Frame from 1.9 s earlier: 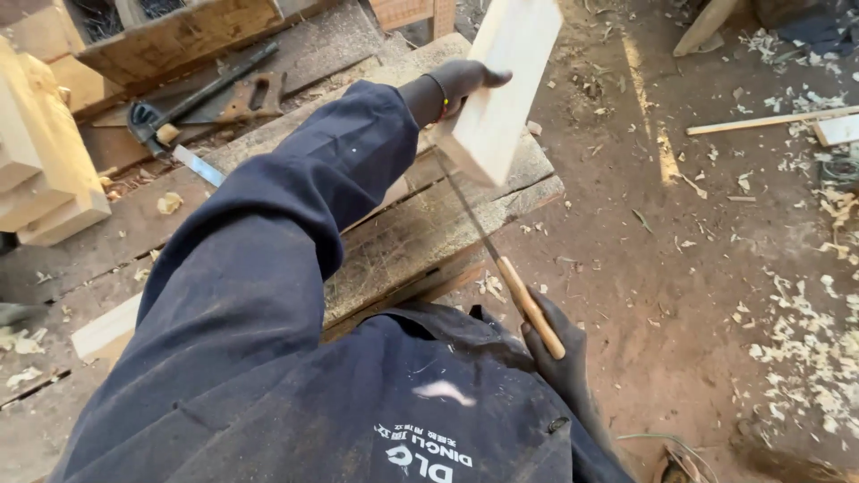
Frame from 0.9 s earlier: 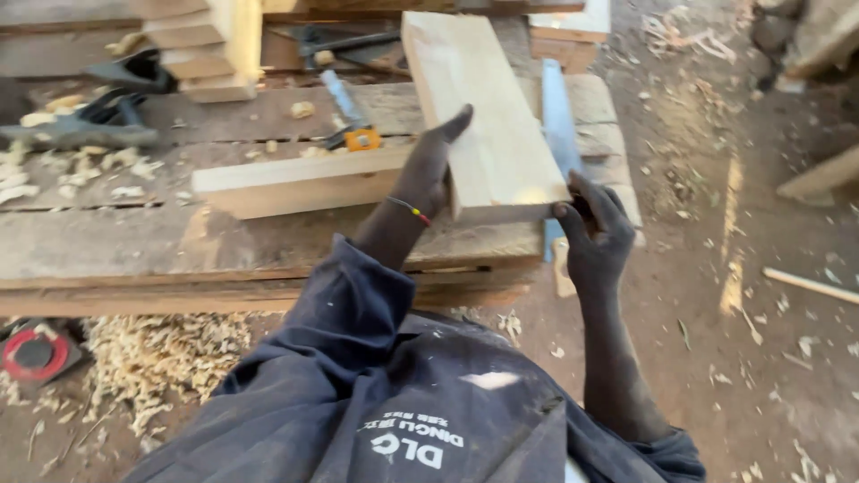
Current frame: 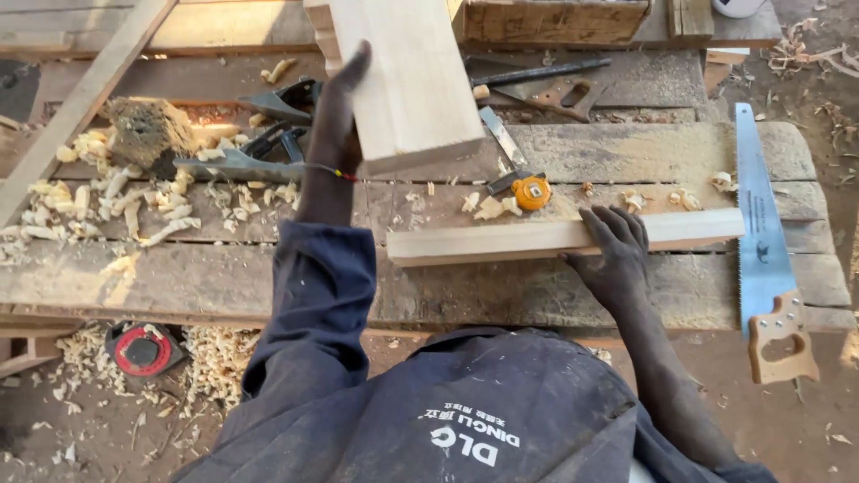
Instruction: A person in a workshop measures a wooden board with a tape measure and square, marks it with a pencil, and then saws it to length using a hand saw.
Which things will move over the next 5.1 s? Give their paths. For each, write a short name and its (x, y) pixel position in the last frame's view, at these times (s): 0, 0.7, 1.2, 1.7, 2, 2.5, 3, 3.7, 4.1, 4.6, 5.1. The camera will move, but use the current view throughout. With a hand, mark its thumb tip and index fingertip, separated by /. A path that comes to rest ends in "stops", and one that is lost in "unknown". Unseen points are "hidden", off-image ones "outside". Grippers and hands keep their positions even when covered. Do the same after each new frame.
short pale wooden block: (405, 70) (346, 9) outside hidden hidden hidden hidden hidden hidden hidden hidden
long pale wooden board: (564, 239) (556, 234) (556, 230) (555, 234) (568, 229) (550, 237) (549, 223) (558, 262) (550, 259) stops
orange tape measure: (532, 193) (532, 193) (532, 193) (532, 193) (512, 175) (459, 127) (366, 235) (400, 252) (537, 281) (578, 337) (495, 288)
left hand: (372, 45)/(373, 48) (335, 64)/(306, 53) outside (521, 174)/(528, 158) (532, 210)/(555, 195) (456, 135)/(471, 95) (355, 222)/(361, 223) (399, 237)/(397, 235) (541, 277)/(528, 257) (587, 329)/(575, 305) (512, 301)/(503, 289)
right hand: (562, 251)/(584, 207) (563, 254)/(581, 215) (558, 251)/(578, 216) (562, 248)/(584, 212) (587, 261)/(614, 232) (724, 240)/(746, 224) (717, 210)/(702, 206) (691, 251)/(708, 258) (607, 277)/(590, 273) (575, 328)/(579, 321) (647, 292)/(643, 281)

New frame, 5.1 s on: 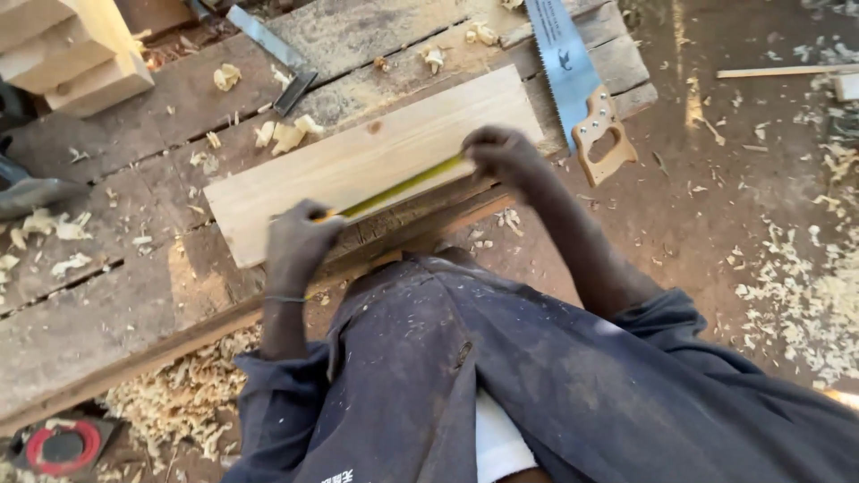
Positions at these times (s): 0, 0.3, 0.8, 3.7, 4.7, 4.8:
long pale wooden board: (376, 161) (376, 161) (394, 158) stops
orange tape measure: (322, 220) (248, 269) (249, 267) (224, 218) (215, 215) (213, 216)
left hand: (347, 224)/(338, 215) (252, 248)/(260, 240) (238, 241)/(245, 242) (225, 219)/(230, 216) (217, 221)/(221, 224) (217, 221)/(221, 225)
right hand: (469, 153)/(463, 144) (543, 65)/(545, 59) (535, 78)/(536, 80) (557, 189)/(544, 186) (332, 164)/(328, 167) (332, 165)/(328, 169)

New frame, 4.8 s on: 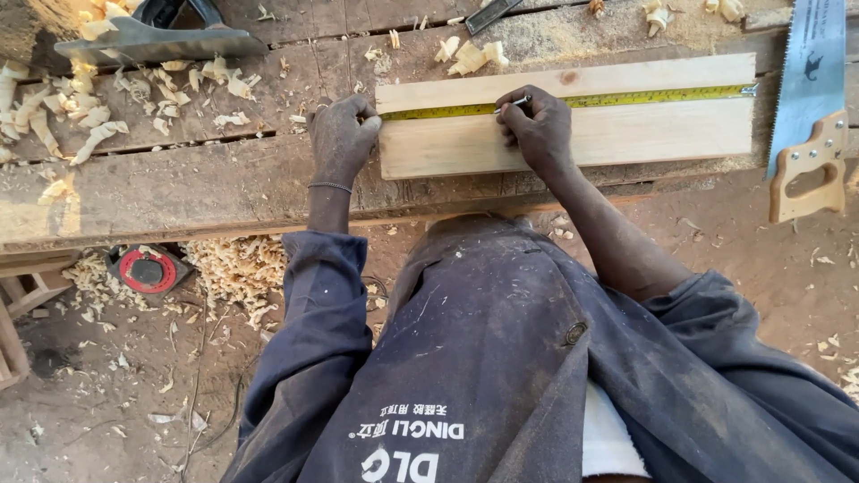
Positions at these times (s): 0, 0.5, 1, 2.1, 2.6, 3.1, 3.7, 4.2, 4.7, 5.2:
orange tape measure: (366, 119) (368, 121) (367, 120) (415, 33) (407, 28) (400, 24) stops
metal try square: (494, 13) (494, 13) (494, 13) (494, 13) (494, 13) outside (471, 144) (466, 131) (480, 119) (479, 114)
pencil: (511, 105) (510, 107) (510, 106) (511, 110) (516, 110) (526, 104) (495, 180) (492, 172) stops
left hand: (369, 127)/(372, 132) (370, 128)/(372, 133) (381, 121)/(378, 121) (421, 9)/(421, 8) outside/(403, 2) (483, 3)/outside (447, 200)/(457, 188) (463, 198)/(482, 146) (465, 196)/(490, 140) (489, 158)/(482, 106)
right hand: (506, 106)/(500, 109) (506, 107)/(499, 110) (506, 107)/(498, 109) (503, 118)/(498, 112) (507, 116)/(503, 110) (517, 109)/(510, 109) (481, 183)/(480, 191) (477, 173)/(476, 182) stops

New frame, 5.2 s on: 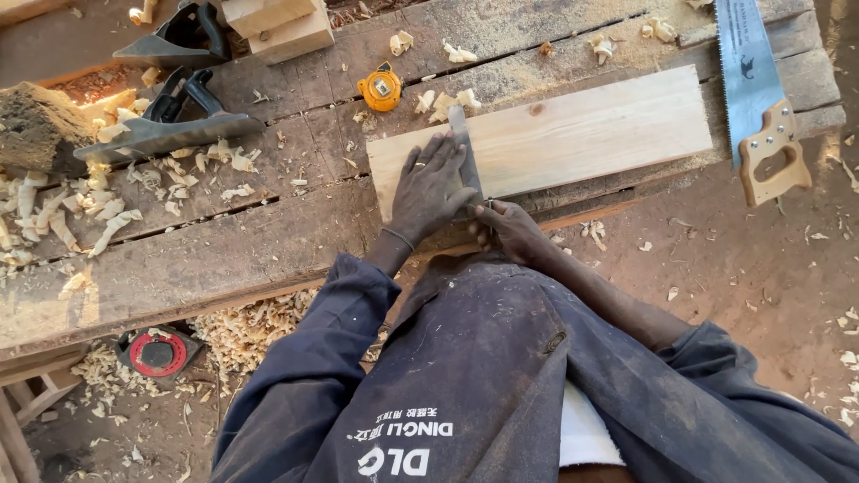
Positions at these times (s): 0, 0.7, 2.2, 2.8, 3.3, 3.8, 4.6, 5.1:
metal try square: (466, 158) (467, 159) (464, 158) (461, 154) (462, 152) (463, 153) (463, 156) (478, 144)
pencil: (489, 205) (488, 206) (497, 137) (475, 124) hidden hidden hidden hidden
left hand: (478, 194)/(464, 149) (474, 192)/(465, 147) (470, 190)/(463, 136) (463, 186)/(462, 135) (461, 183)/(463, 134) (458, 178)/(464, 134) (455, 180)/(464, 132) (449, 171)/(443, 163)
right hand: (476, 208)/(472, 216) (475, 208)/(472, 218) (496, 134)/(487, 139) (476, 123)/(470, 115) (487, 167)/(483, 169) (494, 196)/(488, 191) (491, 200)/(491, 204) (492, 180)/(493, 190)

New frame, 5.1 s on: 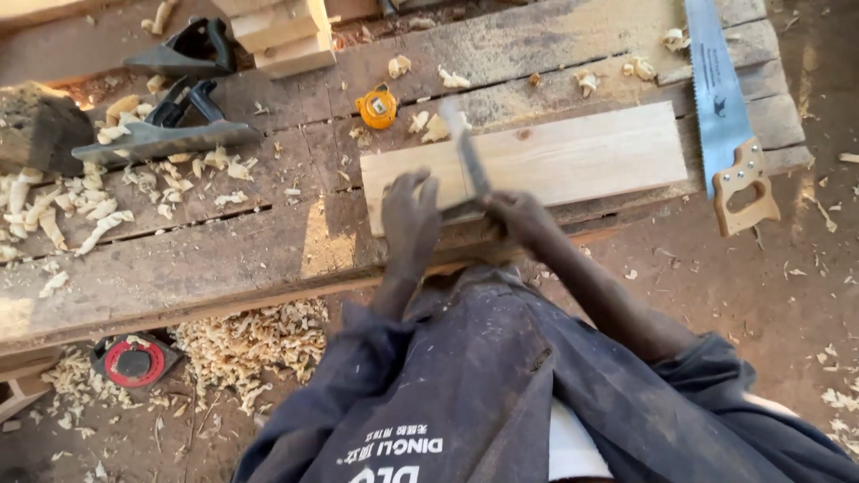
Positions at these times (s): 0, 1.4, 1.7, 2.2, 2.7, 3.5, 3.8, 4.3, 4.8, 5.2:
long pale wooden board: (526, 166) (339, 131) (377, 80) (431, 182) (437, 172) (437, 173) (437, 173) (435, 174) (432, 179) (430, 180)
metal try square: (470, 164) (665, 90) (694, 111) (595, 143) (479, 128) (482, 126) (479, 126) (476, 125) (472, 128) (469, 128)
pencil: hidden hidden hidden hidden hidden (526, 186) (530, 172) (500, 147) (505, 167) (498, 133)
left hand: (441, 187)/(436, 180) (365, 154)/(339, 151) (379, 111)/(338, 95) (475, 183)/(463, 152) (484, 201)/(486, 162) (479, 194)/(484, 163) (480, 195)/(481, 165) (480, 192)/(478, 166) (483, 192)/(479, 166) (490, 193)/(479, 164)
right hand: (482, 199)/(483, 208) (644, 153)/(629, 156) (666, 171)/(654, 169) (600, 197)/(592, 198) (493, 166)/(480, 171) (535, 194)/(532, 184) (536, 180)/(533, 170) (501, 155)/(500, 152) (508, 182)/(510, 181) (492, 140)/(495, 135)

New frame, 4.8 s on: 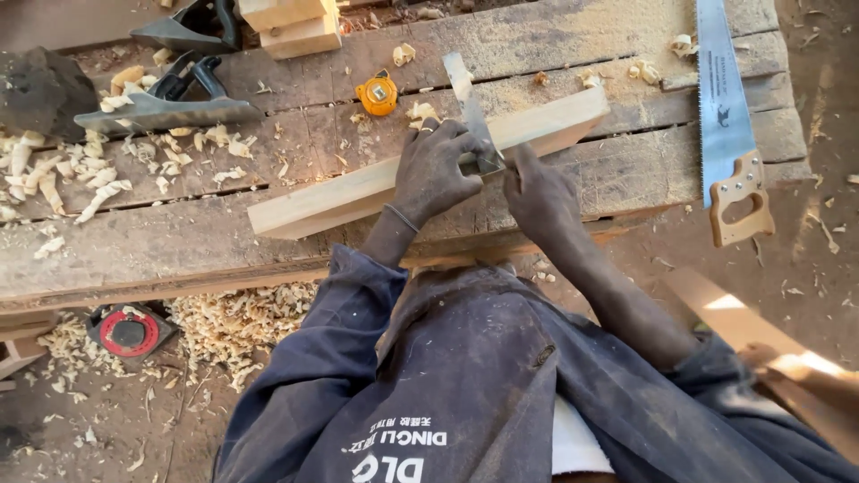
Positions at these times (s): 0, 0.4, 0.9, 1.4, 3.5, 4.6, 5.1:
long pale wooden board: (429, 165) (428, 166) (427, 164) (425, 162) (417, 159) (576, 120) (633, 99)
hand saw with light wooden handle: (723, 115) (723, 115) (723, 115) (723, 115) (723, 115) outside (808, 91)
metal try square: (471, 115) (469, 114) (468, 113) (469, 85) (341, 105) stops
pencil: (503, 158) (498, 123) (499, 123) (554, 163) hidden hidden hidden
left hand: (479, 181)/(478, 156) (486, 183)/(478, 153) (482, 183)/(478, 153) (476, 167)/(485, 139) (458, 174)/(432, 122) (636, 134)/(576, 128) (713, 97)/(659, 65)
right hand: (504, 173)/(507, 173) (492, 130)/(495, 125) (492, 132)/(495, 127) (576, 175)/(564, 156) outside outside outside

